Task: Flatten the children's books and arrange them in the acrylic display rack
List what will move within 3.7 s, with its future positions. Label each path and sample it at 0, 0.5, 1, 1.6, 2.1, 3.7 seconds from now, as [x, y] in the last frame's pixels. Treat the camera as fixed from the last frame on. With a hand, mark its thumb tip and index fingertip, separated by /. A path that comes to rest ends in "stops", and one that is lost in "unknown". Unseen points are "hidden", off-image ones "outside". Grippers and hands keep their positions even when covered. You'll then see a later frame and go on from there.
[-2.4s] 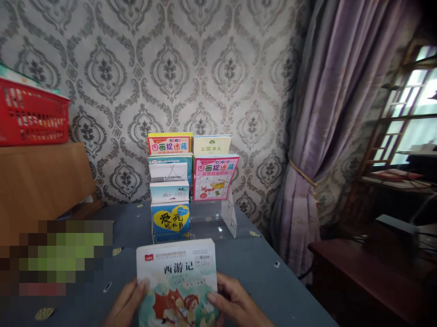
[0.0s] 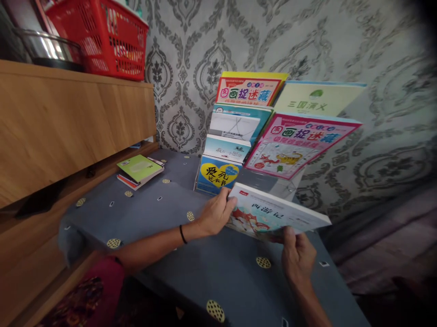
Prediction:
white 西游记 picture book: [268, 215] [311, 184] [352, 125] [336, 133] [332, 134] [305, 139]
left hand: [235, 198]/[235, 198] [272, 163]/[270, 166] [316, 104]/[305, 109] [303, 116]/[302, 116] [302, 120]/[300, 120] [290, 112]/[306, 105]
right hand: [286, 226]/[278, 230] [352, 192]/[327, 200] [410, 127]/[361, 134] [385, 132]/[347, 133] [376, 133]/[343, 142] [332, 128]/[322, 145]

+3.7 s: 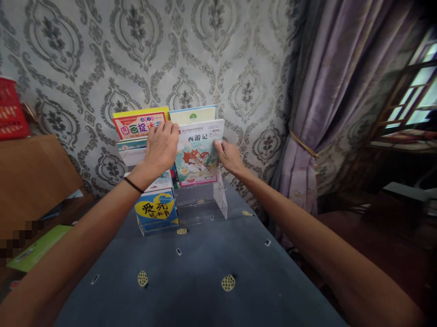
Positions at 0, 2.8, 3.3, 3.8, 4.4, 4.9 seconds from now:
right hand: [211, 140]/[215, 152] [162, 261]/[152, 260] [157, 274]/[149, 275] [159, 273]/[150, 270] [191, 212]/[186, 211] [216, 172]/[211, 171]

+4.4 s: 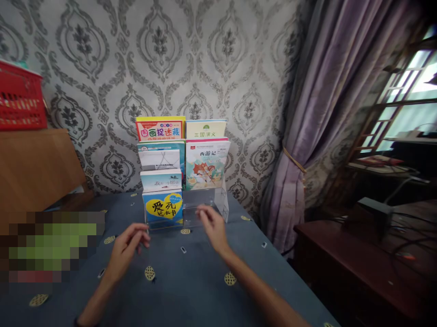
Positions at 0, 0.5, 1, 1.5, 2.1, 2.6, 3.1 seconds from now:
left hand: [147, 229]/[149, 228] [179, 143]/[184, 139] [186, 141]/[185, 141] [186, 141]/[186, 141] [187, 144]/[186, 141] [124, 205]/[128, 198] [91, 227]/[90, 224]
right hand: [201, 211]/[196, 211] [226, 177]/[221, 176] [230, 176]/[224, 174] [230, 175]/[224, 173] [226, 176]/[220, 175] [175, 208]/[169, 210] [145, 280]/[140, 283]

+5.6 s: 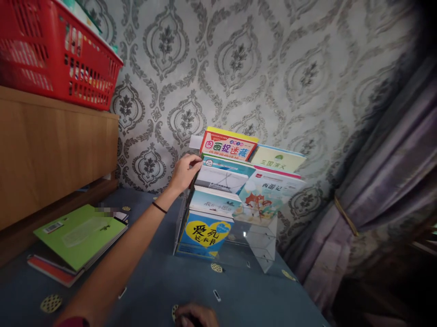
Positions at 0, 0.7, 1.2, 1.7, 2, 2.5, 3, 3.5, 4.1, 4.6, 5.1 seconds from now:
green book with a boy playing guitar on the cover: [81, 234] [81, 234] [81, 234] [81, 234] [81, 234] [82, 233] [87, 257] outside outside outside outside
left hand: [201, 163]/[203, 165] [200, 166]/[204, 160] [199, 166]/[205, 161] [200, 166]/[204, 165] [190, 178]/[195, 174] [100, 250]/[91, 228] [87, 279]/[94, 252] outside outside/[152, 307] outside/[141, 299] outside/[140, 300]

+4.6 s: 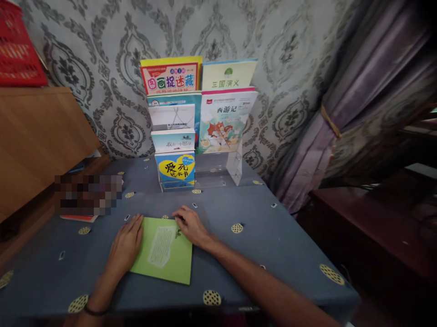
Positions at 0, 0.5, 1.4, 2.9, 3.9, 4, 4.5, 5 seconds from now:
green book with a boy playing guitar on the cover: [163, 248] [163, 248] [163, 249] [154, 214] [164, 234] stops
left hand: [140, 228]/[143, 217] [141, 228]/[143, 218] [144, 231]/[145, 221] [130, 204]/[142, 210] [142, 221]/[148, 214] stops
right hand: [177, 218]/[169, 218] [177, 217]/[170, 216] [175, 224]/[165, 220] [168, 227]/[167, 221] [176, 223]/[178, 228] [167, 221]/[162, 221] [148, 217]/[135, 212] [153, 217]/[144, 210]

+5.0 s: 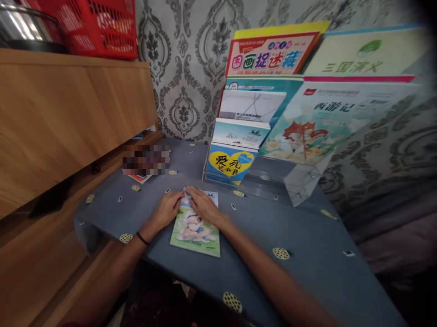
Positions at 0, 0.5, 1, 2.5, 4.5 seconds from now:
green book with a boy playing guitar on the cover: [197, 223] [197, 223] [197, 223] [198, 220] [175, 183]
thick dark red-brown book: [145, 161] [145, 161] [145, 161] [145, 161] [140, 138]
left hand: [179, 200]/[186, 198] [185, 196]/[190, 193] [191, 193]/[196, 191] [187, 190]/[193, 189] [134, 139]/[133, 139]
right hand: [190, 200]/[183, 190] [197, 201]/[192, 193] [212, 202]/[205, 195] [212, 213]/[209, 212] [175, 202]/[179, 187]

